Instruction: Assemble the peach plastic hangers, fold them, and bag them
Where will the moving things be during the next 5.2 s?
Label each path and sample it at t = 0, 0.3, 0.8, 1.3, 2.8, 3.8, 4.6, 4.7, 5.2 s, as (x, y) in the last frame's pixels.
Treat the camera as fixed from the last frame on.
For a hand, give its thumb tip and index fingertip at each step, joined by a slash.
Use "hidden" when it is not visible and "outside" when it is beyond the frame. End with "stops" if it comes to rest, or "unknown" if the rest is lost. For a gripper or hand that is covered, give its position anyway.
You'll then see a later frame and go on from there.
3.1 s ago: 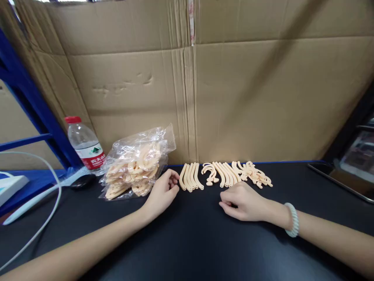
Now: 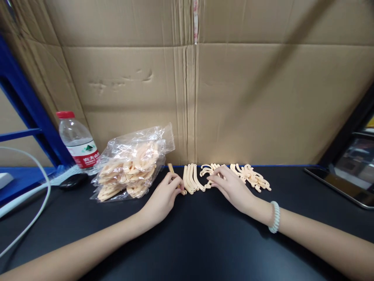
peach plastic hanger arm: (176, 180) (177, 182) (195, 198) (194, 198) (192, 219) (192, 220) (188, 200) (191, 199) (186, 194)
peach plastic hanger hook: (212, 171) (217, 163) (220, 190) (231, 183) (224, 193) (224, 194) (220, 190) (219, 189) (210, 186)
left hand: (179, 187)/(183, 192) (173, 192)/(183, 194) (196, 210)/(206, 220) (201, 210)/(188, 165) (211, 222)/(206, 223) (211, 225)/(207, 226) (207, 206)/(200, 206) (213, 216)/(205, 210) (211, 210)/(206, 210)
right hand: (214, 179)/(207, 180) (221, 174)/(214, 169) (222, 197)/(214, 192) (219, 200)/(219, 192) (215, 213)/(215, 214) (213, 216)/(217, 216) (211, 209)/(210, 210) (210, 213)/(211, 211) (223, 185)/(220, 187)

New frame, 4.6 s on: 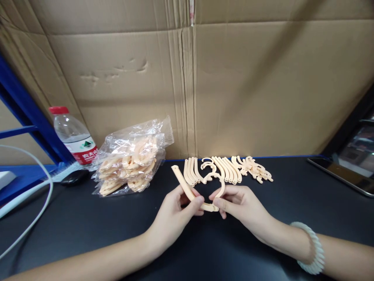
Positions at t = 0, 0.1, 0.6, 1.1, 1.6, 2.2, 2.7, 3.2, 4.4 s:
peach plastic hanger arm: (189, 193) (191, 191) (186, 187) (184, 185) (183, 184) (185, 188) (186, 189) (185, 191) (193, 221)
peach plastic hanger hook: (221, 182) (220, 181) (211, 178) (209, 176) (206, 176) (210, 184) (206, 192) (207, 189) (217, 192)
peach plastic hanger arm: (221, 168) (221, 168) (221, 168) (227, 161) (215, 164) (221, 181) (222, 185) (221, 187) (245, 214)
left hand: (208, 198)/(201, 198) (214, 208)/(206, 202) (212, 202)/(206, 202) (209, 199)/(204, 198) (210, 199)/(204, 197) (208, 208)/(206, 204) (213, 212)/(208, 209) (211, 212)/(206, 209) (182, 220)/(184, 222)
right hand: (211, 202)/(211, 202) (211, 205)/(212, 203) (224, 177)/(221, 179) (231, 165)/(225, 166) (224, 180)/(224, 178) (212, 198)/(210, 197) (211, 202)/(208, 198) (209, 210)/(209, 206) (251, 216)/(256, 210)

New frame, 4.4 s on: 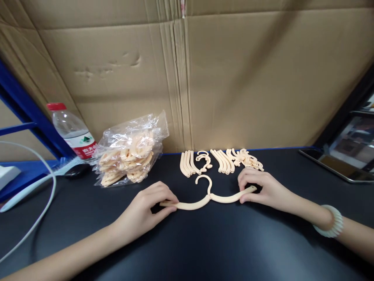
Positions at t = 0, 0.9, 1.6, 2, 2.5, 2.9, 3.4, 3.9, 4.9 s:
peach plastic hanger arm: (186, 206) (186, 204) (186, 197) (185, 198) (187, 202) stops
left hand: (175, 206)/(178, 207) (165, 201)/(175, 198) (169, 194)/(173, 193) (168, 196)/(173, 194) (167, 199)/(172, 200) (168, 198)/(172, 195) (169, 191)/(170, 193) (168, 191)/(170, 192) (168, 188)/(168, 190)
right hand: (238, 200)/(244, 195) (240, 198)/(243, 197) (238, 193)/(241, 196) (245, 194)/(246, 195) (251, 197)/(255, 199) (243, 183)/(249, 192) (244, 175)/(248, 188) stops

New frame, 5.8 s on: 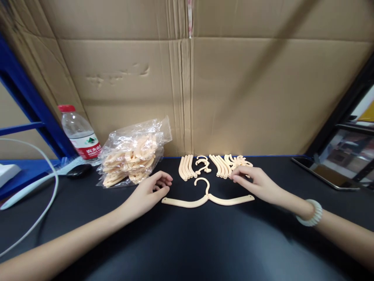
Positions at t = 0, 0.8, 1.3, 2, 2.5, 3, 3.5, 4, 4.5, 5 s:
peach plastic hanger arm: (181, 169) (176, 167) (177, 171) (180, 196) (181, 198) (183, 201) (184, 209) (185, 212) (186, 198) (185, 196)
peach plastic hanger hook: (204, 162) (203, 159) (224, 168) (220, 173) (222, 182) (219, 181) (220, 182) (222, 186) (219, 186) (208, 189)
left hand: (169, 186)/(172, 183) (180, 173)/(179, 169) (180, 171)/(180, 168) (196, 197)/(186, 198) (197, 200)/(191, 199) (199, 203)/(190, 205) (203, 210)/(189, 214) (206, 212)/(192, 217) (204, 203)/(192, 197) (209, 213)/(206, 213)
right hand: (233, 176)/(232, 181) (204, 158)/(201, 162) (225, 167)/(220, 167) (214, 194)/(210, 177) (213, 200)/(210, 201) (213, 199)/(211, 202) (212, 201)/(217, 204) (211, 201)/(219, 207) (207, 208)/(213, 210) (217, 176)/(214, 175)

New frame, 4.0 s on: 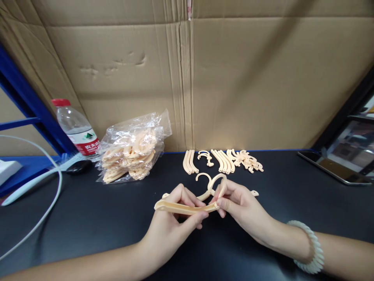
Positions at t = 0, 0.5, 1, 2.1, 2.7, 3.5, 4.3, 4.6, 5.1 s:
peach plastic hanger arm: (185, 209) (186, 195) (185, 193) (178, 186) (177, 194) (179, 196) (177, 195) (176, 192) (187, 205)
peach plastic hanger hook: (224, 183) (221, 183) (209, 186) (199, 181) (206, 189) (205, 196) (207, 190) (203, 182) (223, 190)
peach plastic hanger arm: (220, 160) (220, 160) (220, 160) (212, 160) (233, 177) (223, 182) (222, 188) (232, 187) (242, 202)
left hand: (207, 210)/(192, 214) (205, 200)/(193, 193) (211, 210)/(207, 210) (206, 199)/(199, 199) (210, 204)/(203, 206) (212, 213)/(209, 212) (209, 208)/(203, 211) (207, 200)/(198, 200) (177, 199)/(171, 199)
right hand: (213, 198)/(221, 204) (209, 205)/(214, 207) (219, 172)/(215, 171) (220, 172)/(216, 169) (214, 198)/(215, 189) (212, 204)/(208, 196) (209, 214)/(210, 206) (209, 205)/(212, 197) (242, 211)/(243, 203)

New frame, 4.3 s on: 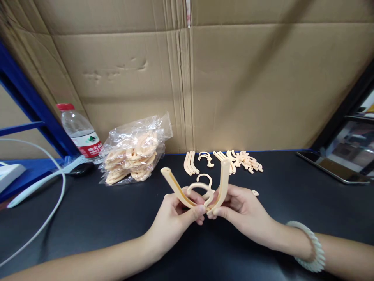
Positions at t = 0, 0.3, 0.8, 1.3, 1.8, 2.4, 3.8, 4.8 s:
peach plastic hanger arm: (190, 198) (190, 198) (190, 198) (190, 198) (191, 189) (195, 184) (194, 191) (195, 190)
peach plastic hanger hook: (210, 179) (210, 179) (210, 179) (210, 179) (214, 174) (217, 174) stops
peach plastic hanger arm: (233, 197) (233, 197) (233, 197) (233, 197) (232, 190) (233, 189) (233, 187) (235, 184)
peach plastic hanger arm: (180, 194) (179, 191) (189, 205) (189, 208) (191, 198) (193, 197) stops
peach plastic hanger hook: (208, 190) (204, 182) (224, 190) (220, 177) (218, 176) (218, 175) (209, 176) (209, 176)
peach plastic hanger arm: (223, 187) (232, 186) (243, 201) (236, 204) (235, 197) (235, 193) (234, 191) (236, 189)
left hand: (210, 207)/(205, 210) (209, 199)/(200, 199) (179, 199)/(173, 199) (174, 207)/(174, 209) (171, 198)/(180, 197) (171, 195)/(180, 196) (175, 191)/(187, 187) (175, 193)/(183, 190)
right hand: (210, 212)/(212, 205) (210, 204)/(214, 197) (243, 210)/(244, 202) (241, 207)/(246, 205) (240, 196)/(243, 198) (241, 188)/(233, 191) (243, 186)/(234, 190) (280, 261)/(244, 254)

